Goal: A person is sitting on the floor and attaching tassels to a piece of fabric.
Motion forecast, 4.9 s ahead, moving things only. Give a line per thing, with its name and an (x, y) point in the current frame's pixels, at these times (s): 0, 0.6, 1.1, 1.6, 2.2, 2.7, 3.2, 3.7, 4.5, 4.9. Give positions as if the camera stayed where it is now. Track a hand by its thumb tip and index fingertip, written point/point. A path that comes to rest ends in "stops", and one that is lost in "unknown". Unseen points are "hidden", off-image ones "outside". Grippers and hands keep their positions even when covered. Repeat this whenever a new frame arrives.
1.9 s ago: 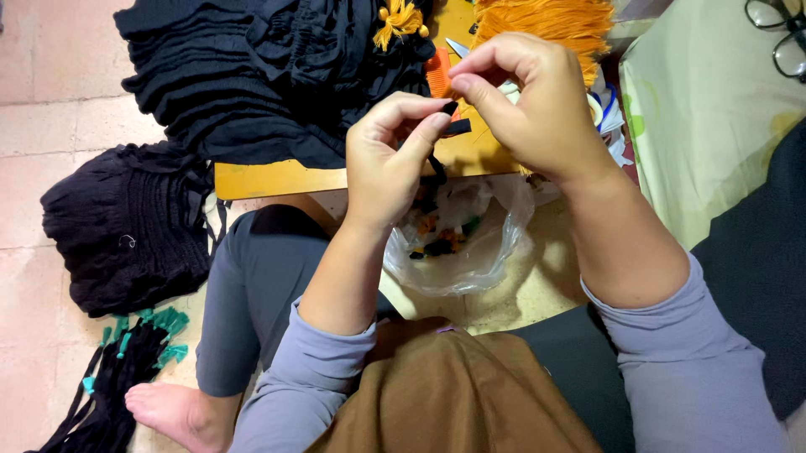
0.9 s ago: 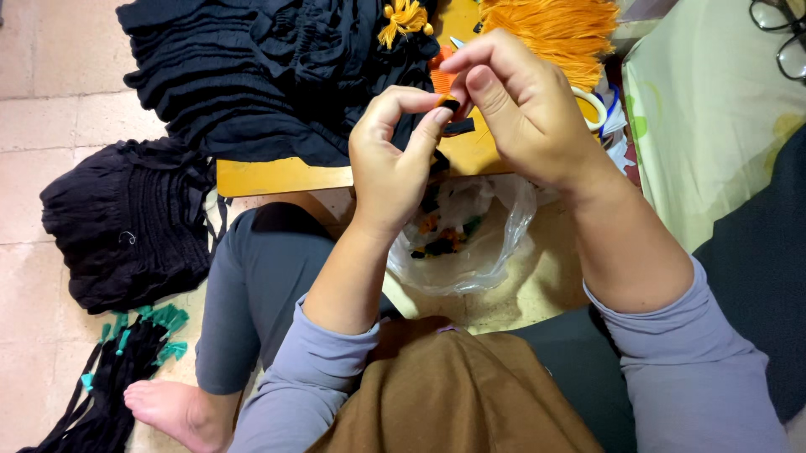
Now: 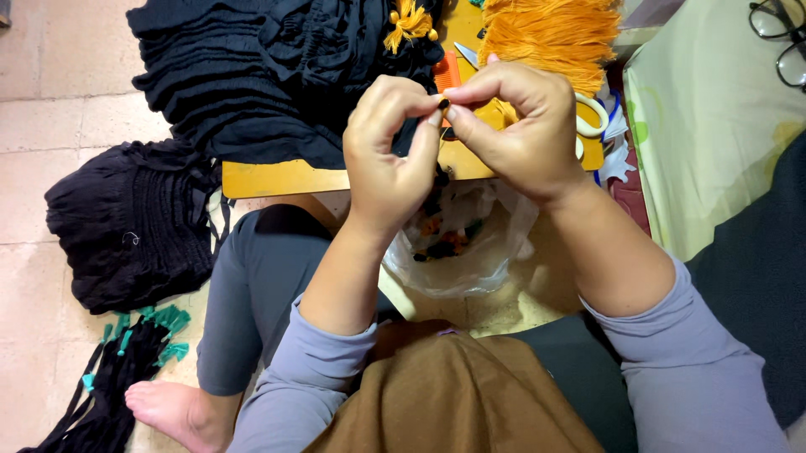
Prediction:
black fabric drawstring: (445, 108) (452, 118) (459, 129) (451, 138) (461, 131) (436, 120) (433, 116) (467, 130) (456, 117) (434, 97)
orange thread tassel: (447, 101) (485, 125) (448, 122) (450, 132) (459, 119) (432, 110) (427, 106) (458, 109) (451, 110) (429, 93)
left hand: (433, 105)/(435, 115) (435, 126)/(441, 134) (439, 126)/(430, 129) (444, 118)/(446, 144) (452, 121)/(455, 134) (427, 116)/(423, 133) (420, 114)/(422, 126) (460, 122)/(457, 135) (444, 114)/(446, 123) (424, 96)/(425, 112)
right hand: (449, 108)/(452, 103) (448, 126)/(440, 109) (467, 124)/(463, 118) (461, 126)/(459, 131) (460, 116)/(453, 120) (453, 116)/(447, 108) (444, 116)/(440, 115) (450, 93)/(449, 90) (441, 117)/(439, 114) (423, 117)/(437, 97)

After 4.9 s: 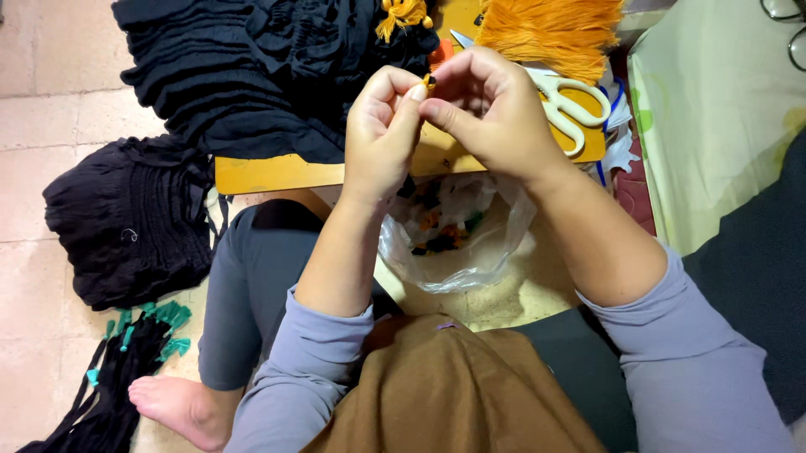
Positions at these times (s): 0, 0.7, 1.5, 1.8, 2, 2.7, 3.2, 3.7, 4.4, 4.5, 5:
black fabric drawstring: (431, 86) (417, 100) (430, 105) (429, 103) (426, 101) (434, 114) (461, 101) (451, 123) (453, 125) (452, 123) (418, 154)
orange thread tassel: (426, 82) (414, 76) (429, 79) (428, 66) (425, 68) (431, 67) (457, 83) (442, 84) (442, 87) (443, 87) (433, 94)
left hand: (420, 85)/(422, 102) (408, 79)/(406, 95) (419, 84)/(417, 101) (421, 69)/(417, 91) (418, 70)/(416, 87) (421, 72)/(421, 92) (449, 87)/(437, 104) (441, 84)/(431, 102) (445, 96)/(431, 101) (442, 94)/(432, 98) (421, 84)/(422, 98)
right hand: (420, 107)/(434, 86) (430, 106)/(430, 106) (442, 95)/(431, 103) (440, 95)/(433, 109) (457, 106)/(438, 102) (440, 90)/(441, 94) (458, 79)/(454, 84) (453, 80)/(438, 78) (454, 75)/(451, 79) (452, 73)/(452, 78) (446, 81)/(440, 86)

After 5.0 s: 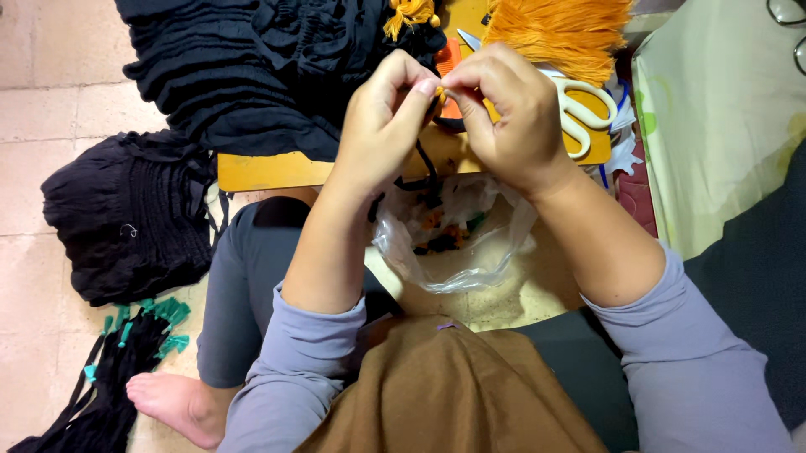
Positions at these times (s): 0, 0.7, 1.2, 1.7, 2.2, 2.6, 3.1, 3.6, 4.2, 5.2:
black fabric drawstring: (424, 154) (430, 169) (429, 168) (442, 159) (426, 164) (428, 166) (427, 168) (436, 160) (441, 152) (456, 157)
orange thread tassel: (441, 93) (448, 100) (447, 111) (458, 121) (448, 123) (445, 121) (446, 126) (437, 112) (422, 120) (438, 128)
left hand: (428, 83)/(429, 97) (449, 108)/(450, 120) (445, 112)/(439, 116) (449, 114)/(451, 122) (444, 113)/(444, 119) (442, 113)/(442, 119) (443, 115)/(442, 120) (414, 99)/(414, 113) (412, 99)/(416, 110) (426, 114)/(422, 117)
right hand: (454, 81)/(448, 85) (453, 90)/(455, 92) (452, 111)/(457, 106) (464, 112)/(468, 110) (445, 110)/(450, 114) (447, 116)/(444, 103) (445, 112)/(447, 113) (459, 87)/(463, 93) (434, 117)/(431, 109) (431, 109)/(427, 106)

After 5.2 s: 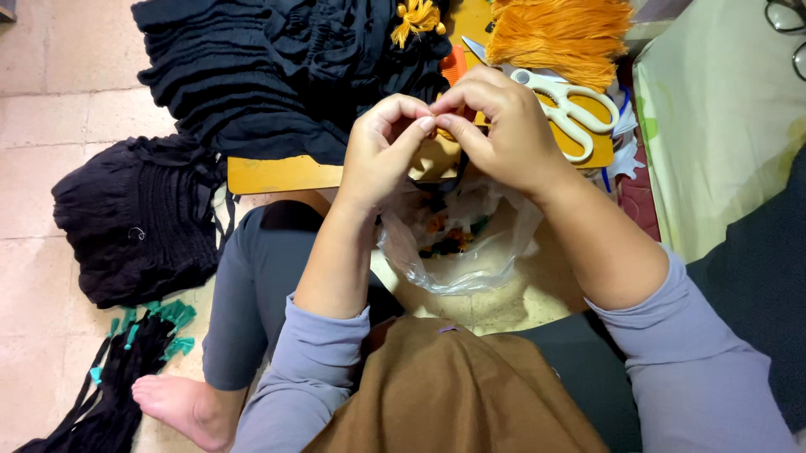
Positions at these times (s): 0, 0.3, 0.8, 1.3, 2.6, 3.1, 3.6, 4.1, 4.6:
black fabric drawstring: (462, 161) (443, 184) (458, 171) (456, 171) (438, 119) (428, 118) (419, 133) (409, 134) (428, 138)
orange thread tassel: (445, 133) (437, 124) (444, 140) (443, 132) (467, 79) (461, 87) (456, 124) (458, 125) (463, 127)
left hand: (433, 119)/(429, 122) (434, 117)/(431, 122) (429, 114)/(428, 122) (425, 113)/(417, 125) (437, 129)/(432, 117) (445, 114)/(443, 113) (423, 145)/(422, 134) (433, 130)/(438, 126) (436, 144)/(441, 132)
right hand: (438, 114)/(434, 112) (439, 120)/(448, 120) (442, 110)/(440, 109) (448, 109)/(452, 113) (466, 78)/(469, 82) (462, 87)/(451, 83) (467, 129)/(443, 121) (473, 125)/(453, 111) (466, 129)/(442, 121)

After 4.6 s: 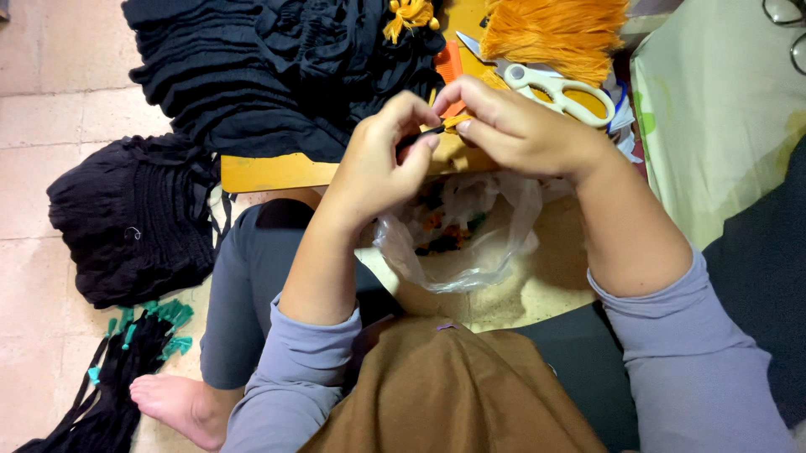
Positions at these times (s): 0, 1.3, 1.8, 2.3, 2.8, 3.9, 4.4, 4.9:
black fabric drawstring: (422, 135) (400, 126) (409, 126) (394, 132) (385, 183) (417, 118) (401, 80) (389, 74)
orange thread tassel: (457, 123) (452, 106) (455, 119) (442, 115) (433, 122) (429, 106) (422, 121) (414, 109)
orange plastic comb: (450, 65) (450, 65) (450, 65) (450, 65) (450, 65) (450, 65) (430, 68) (409, 87)
left hand: (430, 141)/(435, 129) (427, 118)/(419, 131) (431, 122)/(428, 126) (426, 122)/(423, 127) (428, 117)/(420, 140) (400, 70)/(431, 79) (407, 84)/(434, 84) (388, 72)/(422, 69)
right hand: (460, 125)/(435, 117) (449, 125)/(443, 87) (449, 112)/(448, 111) (449, 112)/(450, 111) (437, 126)/(427, 117) (464, 98)/(453, 88) (437, 98)/(454, 57) (474, 83)/(451, 70)

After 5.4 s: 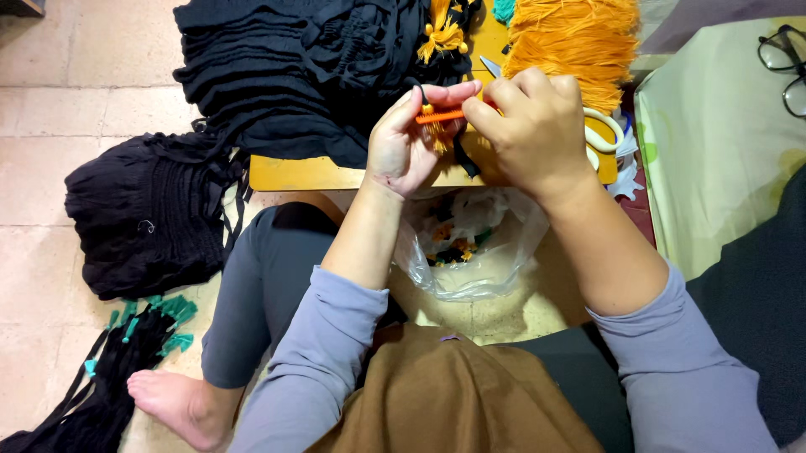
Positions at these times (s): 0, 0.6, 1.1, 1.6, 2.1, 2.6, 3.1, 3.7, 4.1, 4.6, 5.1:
black fabric drawstring: (419, 92) (413, 87) (439, 96) (468, 119) (473, 100) (478, 118) (470, 120) (463, 96) (461, 97) (465, 118) (470, 120)
orange thread tassel: (436, 131) (426, 132) (444, 147) (456, 122) (456, 125) (466, 135) (464, 132) (455, 127) (459, 128) (461, 136) (464, 133)
orange plastic comb: (447, 115) (447, 150) (456, 86) (466, 92) stops
left hand: (420, 89)/(446, 97) (412, 86)/(429, 101) (440, 101)/(457, 121) (466, 131)/(474, 157) (467, 134)/(485, 160) (467, 138)/(471, 160) (468, 135)/(463, 155) (451, 128)/(454, 143) (455, 133)/(457, 147) (456, 126)/(464, 149) (466, 136)/(466, 159)
right hand: (479, 96)/(479, 110) (481, 134)/(477, 139) (478, 104)/(465, 72) (483, 106)/(462, 110) (495, 90)/(475, 100) (497, 125)/(470, 108) (481, 138)/(476, 135) (515, 136)/(507, 131) (496, 124)/(476, 92) (474, 140)/(465, 140) (481, 138)/(474, 135)

